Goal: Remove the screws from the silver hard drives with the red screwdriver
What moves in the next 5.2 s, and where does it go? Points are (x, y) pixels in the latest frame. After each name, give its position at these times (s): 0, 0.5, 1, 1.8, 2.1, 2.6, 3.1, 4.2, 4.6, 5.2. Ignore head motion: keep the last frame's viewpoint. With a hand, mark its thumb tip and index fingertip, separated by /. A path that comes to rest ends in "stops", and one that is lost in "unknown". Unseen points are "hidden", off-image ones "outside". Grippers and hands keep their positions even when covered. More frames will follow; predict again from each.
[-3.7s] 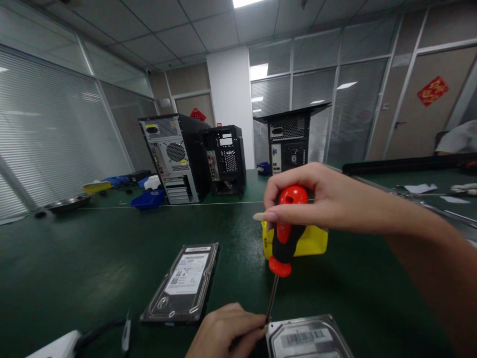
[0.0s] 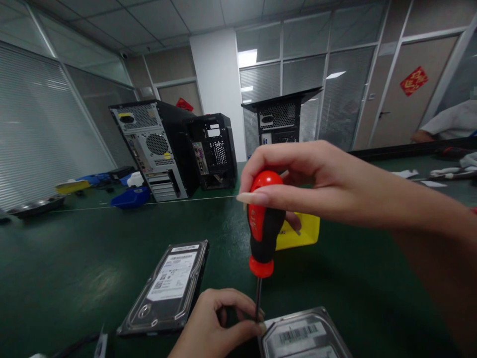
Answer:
red and black screwdriver: (263, 247) (263, 250) (262, 249) (252, 257) (253, 254) (248, 244) (250, 240) (259, 247) stops
left hand: (260, 328)/(263, 323) (260, 331)/(263, 331) (258, 323)/(263, 327) (260, 326)/(267, 336) (258, 325)/(261, 332) (257, 319)/(252, 324) (258, 316)/(259, 301) (257, 324)/(260, 325) (260, 325)/(260, 338) (259, 326)/(263, 331)
right hand: (255, 203)/(246, 204) (248, 205)/(241, 205) (247, 209)/(238, 209) (223, 217)/(215, 211) (227, 210)/(222, 210) (221, 193)/(221, 197) (224, 189)/(226, 194) (234, 201)/(234, 205) (235, 198)/(233, 203) (234, 201)/(231, 207)

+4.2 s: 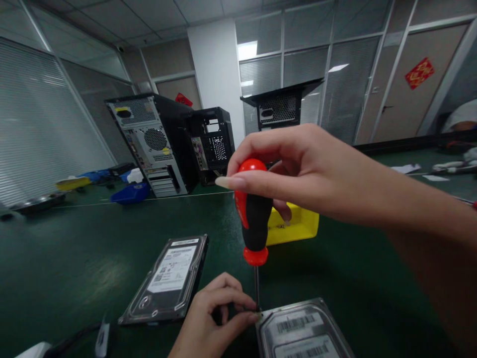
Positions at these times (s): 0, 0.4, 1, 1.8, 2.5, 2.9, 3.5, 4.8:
red and black screwdriver: (255, 236) (254, 236) (254, 237) (254, 238) (254, 242) (253, 240) (255, 246) (246, 250)
left hand: (256, 314)/(259, 315) (258, 315)/(258, 328) (258, 317)/(261, 321) (255, 316)/(263, 322) (255, 318)/(264, 322) (256, 315)/(264, 325) (250, 323)/(262, 320) (251, 322)/(263, 320)
right hand: (228, 188)/(230, 194) (230, 185)/(230, 193) (228, 188)/(227, 196) (229, 190)/(230, 195) (228, 192)/(229, 199) (223, 192)/(226, 199) (253, 210)/(229, 203) (233, 230)/(212, 200)

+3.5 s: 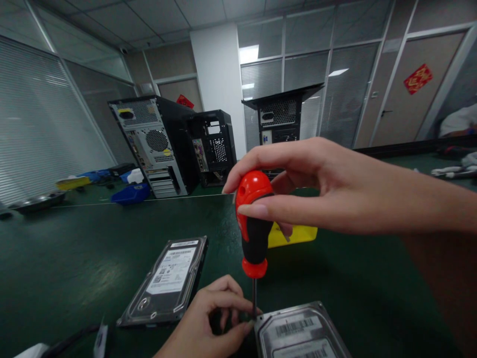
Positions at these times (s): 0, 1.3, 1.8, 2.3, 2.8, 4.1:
red and black screwdriver: (255, 248) (247, 251) (240, 252) (244, 252) (243, 253) (239, 253)
left hand: (249, 325)/(261, 322) (250, 325)/(262, 322) (249, 331)/(258, 289) (249, 327)/(254, 287) (251, 324)/(253, 291) (248, 326)/(251, 299)
right hand: (253, 213)/(231, 206) (235, 232)/(215, 202) (224, 228)/(217, 205) (226, 230)/(216, 206) (223, 240)/(213, 214) (198, 240)/(213, 219)

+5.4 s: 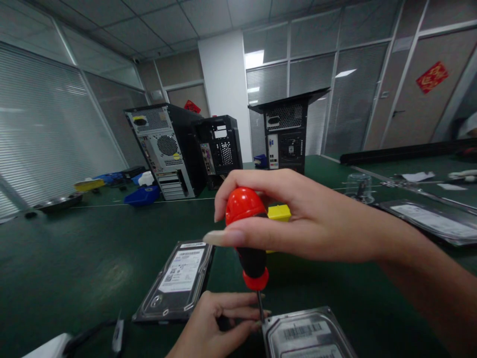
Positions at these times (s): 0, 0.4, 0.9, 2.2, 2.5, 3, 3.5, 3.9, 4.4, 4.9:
red and black screwdriver: (252, 259) (251, 258) (249, 259) (254, 260) (253, 254) (256, 254) (259, 252) stops
left hand: (259, 325)/(266, 302) (258, 323)/(264, 299) (261, 321)/(266, 300) (271, 321)/(269, 298) (271, 320)/(269, 298) (265, 330)/(271, 304) (259, 327)/(265, 300) (259, 328)/(264, 299) (258, 331)/(262, 297) (258, 332)/(261, 292)
right hand: (217, 241)/(222, 228) (219, 244)/(215, 222) (226, 238)/(204, 215) (216, 250)/(220, 226) (223, 231)/(202, 207) (209, 246)/(216, 210) (224, 227)/(225, 222) (232, 225)/(222, 219) (231, 229)/(221, 222) (233, 231)/(223, 222)

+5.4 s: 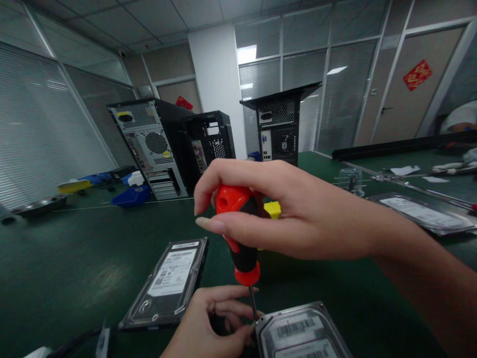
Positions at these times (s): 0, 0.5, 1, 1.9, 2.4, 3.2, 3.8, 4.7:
red and black screwdriver: (243, 254) (238, 252) (238, 252) (237, 254) (235, 256) (229, 257) (230, 261) (232, 256)
left hand: (250, 330)/(253, 293) (250, 334)/(253, 293) (249, 332)/(255, 291) (247, 332)/(255, 294) (249, 329)/(257, 306) (259, 320)/(261, 294) (260, 326)/(261, 292) (260, 319)/(265, 318)
right hand: (209, 231)/(201, 221) (205, 233)/(189, 200) (203, 234)/(191, 203) (197, 245)/(190, 217) (185, 257)/(191, 218) (189, 247)/(183, 218) (167, 270)/(199, 233) (202, 229)/(160, 191)

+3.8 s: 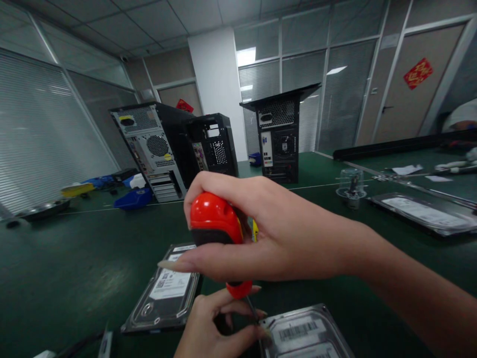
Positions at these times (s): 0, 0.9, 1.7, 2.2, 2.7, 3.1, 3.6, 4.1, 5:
red and black screwdriver: (231, 266) (233, 260) (238, 258) (244, 260) (252, 255) (258, 251) (254, 254) (252, 258) (248, 251)
left hand: (263, 329)/(263, 295) (263, 322)/(267, 321) (270, 346)/(273, 316) (267, 345)/(275, 319) (266, 333)/(273, 318) (258, 336)/(269, 319) (264, 325)/(267, 323) (262, 321)/(262, 332) (260, 329)/(266, 322)
right hand: (169, 275)/(200, 237) (203, 234)/(162, 196) (209, 223)/(183, 212) (203, 251)/(218, 218) (201, 231)/(227, 229) (225, 208)/(233, 209) (218, 210)/(237, 219) (210, 223)/(233, 223) (218, 209)/(198, 209)

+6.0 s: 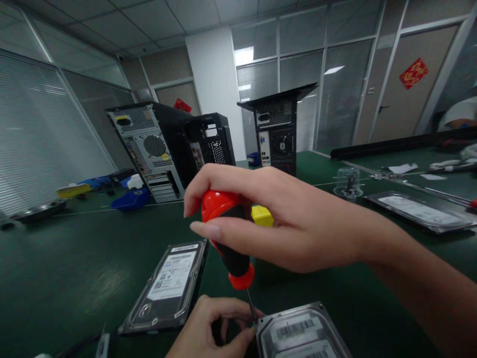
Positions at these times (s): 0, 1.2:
left hand: (251, 329)/(260, 318) (260, 321)/(262, 328)
right hand: (205, 233)/(193, 224) (202, 246)/(199, 227)

